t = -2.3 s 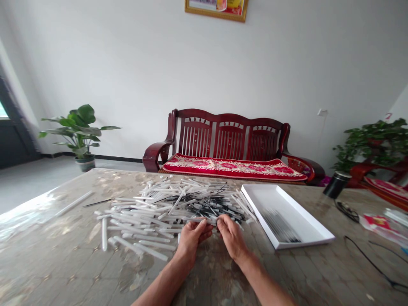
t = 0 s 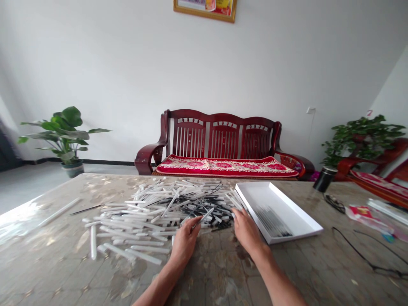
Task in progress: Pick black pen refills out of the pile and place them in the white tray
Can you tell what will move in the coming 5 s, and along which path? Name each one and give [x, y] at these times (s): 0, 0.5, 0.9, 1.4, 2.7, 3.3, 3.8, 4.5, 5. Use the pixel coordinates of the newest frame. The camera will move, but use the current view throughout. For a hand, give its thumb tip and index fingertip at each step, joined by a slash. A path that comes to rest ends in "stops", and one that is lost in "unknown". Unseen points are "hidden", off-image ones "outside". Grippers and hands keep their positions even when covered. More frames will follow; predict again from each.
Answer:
translucent white pen: [201, 220] [200, 223] [203, 222] [209, 219] [281, 202] [281, 218] hidden hidden hidden
translucent pen cap: [233, 212] [227, 211] [219, 217] hidden hidden hidden hidden hidden hidden
left hand: [201, 225]/[204, 218] [202, 226]/[207, 223] [201, 227]/[207, 223] [200, 224]/[205, 220] [200, 227]/[202, 225] [199, 228]/[203, 225] [195, 223]/[199, 224] [193, 228]/[200, 224] [180, 216]/[184, 213]
right hand: [236, 218]/[230, 212] [224, 211]/[224, 211] [218, 214]/[221, 214] [218, 215]/[220, 214] [275, 198]/[275, 202] [278, 214]/[277, 215] [255, 205]/[251, 207] [213, 215]/[211, 214] [196, 222]/[192, 221]

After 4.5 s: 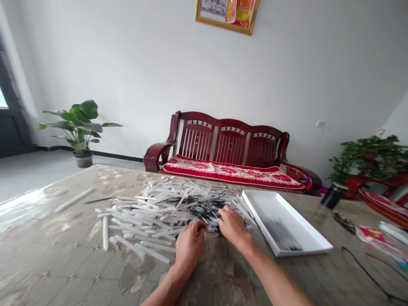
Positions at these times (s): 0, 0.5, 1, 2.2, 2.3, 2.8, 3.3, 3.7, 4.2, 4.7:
translucent white pen: hidden hidden [173, 220] [179, 218] [180, 218] [188, 220] [190, 217] [195, 221] stops
thin black pen refill: hidden hidden hidden [209, 203] [211, 201] [209, 220] hidden hidden hidden hidden
left hand: [201, 230]/[206, 227] [189, 217]/[193, 214] [167, 211]/[174, 211] [189, 212]/[189, 217] [190, 213]/[189, 217] [195, 217]/[194, 220] [195, 214]/[194, 215] [202, 220]/[200, 221] stops
right hand: [220, 220]/[218, 218] [203, 225]/[199, 223] [185, 232]/[183, 232] [208, 205]/[205, 204] [214, 203]/[211, 201] [221, 215]/[218, 215] [235, 221]/[229, 218] [237, 230]/[232, 228] [238, 231]/[235, 229] [239, 230]/[235, 229]

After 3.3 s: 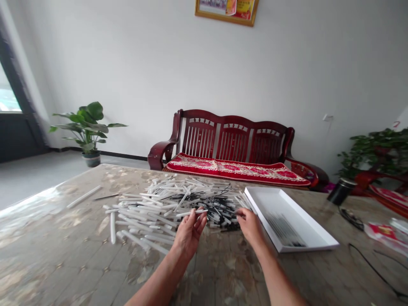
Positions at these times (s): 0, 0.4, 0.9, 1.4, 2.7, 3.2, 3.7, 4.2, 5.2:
translucent white pen: [192, 213] [197, 217] [198, 218] [199, 218] [201, 219] [201, 219] [203, 219] stops
small pen tip: hidden hidden hidden [237, 221] [217, 222] [216, 222] hidden hidden hidden
left hand: [197, 210]/[196, 211] [204, 216]/[202, 217] [205, 217]/[203, 219] [205, 217]/[203, 218] [206, 218]/[203, 218] [208, 218]/[204, 218] [212, 219]/[207, 220] stops
right hand: [237, 217]/[231, 215] [239, 226]/[234, 224] [240, 227]/[237, 225] [241, 226]/[237, 225] [216, 221]/[218, 221] [217, 221]/[218, 222] [220, 219]/[214, 218] [219, 220]/[214, 215] [218, 219]/[215, 214]

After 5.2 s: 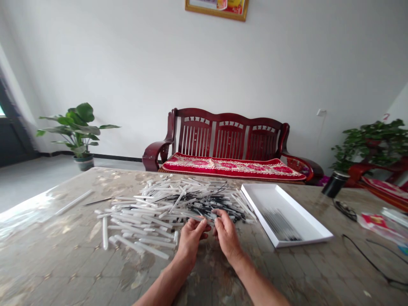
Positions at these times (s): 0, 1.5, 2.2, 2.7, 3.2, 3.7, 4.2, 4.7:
translucent white pen: [201, 218] [192, 217] [191, 218] [196, 218] [201, 219] [201, 218] [213, 211] [260, 205]
translucent pen cap: hidden hidden [227, 219] [216, 219] [214, 220] hidden hidden hidden
left hand: [208, 219]/[205, 221] [197, 210]/[196, 213] [196, 212]/[194, 215] [199, 212]/[195, 216] [202, 215]/[199, 217] [203, 214]/[199, 216] [212, 220]/[208, 218] [212, 226]/[208, 223]
right hand: [214, 218]/[211, 213] [236, 218]/[231, 216] [227, 219]/[225, 219] [216, 218]/[212, 217] [215, 221]/[210, 219] [211, 216]/[211, 221] [221, 208]/[219, 208] [265, 189]/[262, 195]

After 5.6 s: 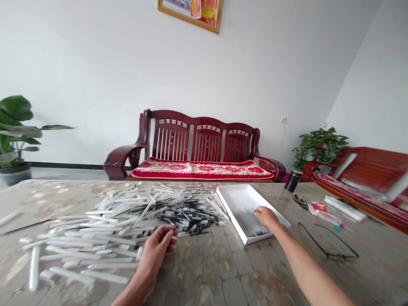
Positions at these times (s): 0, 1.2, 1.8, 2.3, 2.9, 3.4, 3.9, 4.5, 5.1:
translucent white pen barrel: [105, 275] [105, 275] [137, 241] [156, 221] [157, 219] [159, 223] [155, 224] [155, 223] [160, 226]
left hand: [179, 230]/[176, 230] [190, 266]/[200, 249] unknown
right hand: [257, 213]/[256, 216] [124, 272]/[130, 258] unknown

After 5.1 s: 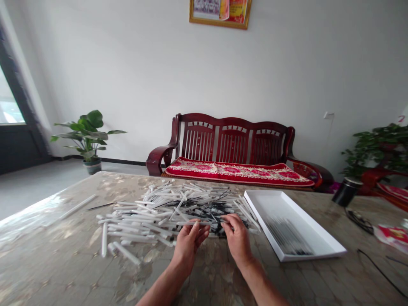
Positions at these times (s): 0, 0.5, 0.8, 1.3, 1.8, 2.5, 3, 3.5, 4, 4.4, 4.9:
translucent white pen barrel: [193, 223] [195, 224] [191, 221] [194, 223] [192, 223] [194, 224] [195, 223] [196, 224] [197, 225] [199, 226] [200, 228]
thin black pen refill: [218, 219] [206, 225] hidden hidden hidden hidden hidden hidden hidden hidden hidden
small pen tip: hidden hidden hidden hidden [227, 225] [215, 223] [216, 222] [213, 223] hidden hidden hidden
right hand: [225, 221]/[220, 218] [210, 240]/[208, 212] [235, 224]/[230, 224] [233, 234]/[229, 234] [228, 226]/[226, 226] [215, 223]/[215, 220] [217, 222]/[217, 219] [213, 222]/[213, 223] [215, 220]/[214, 235] stops

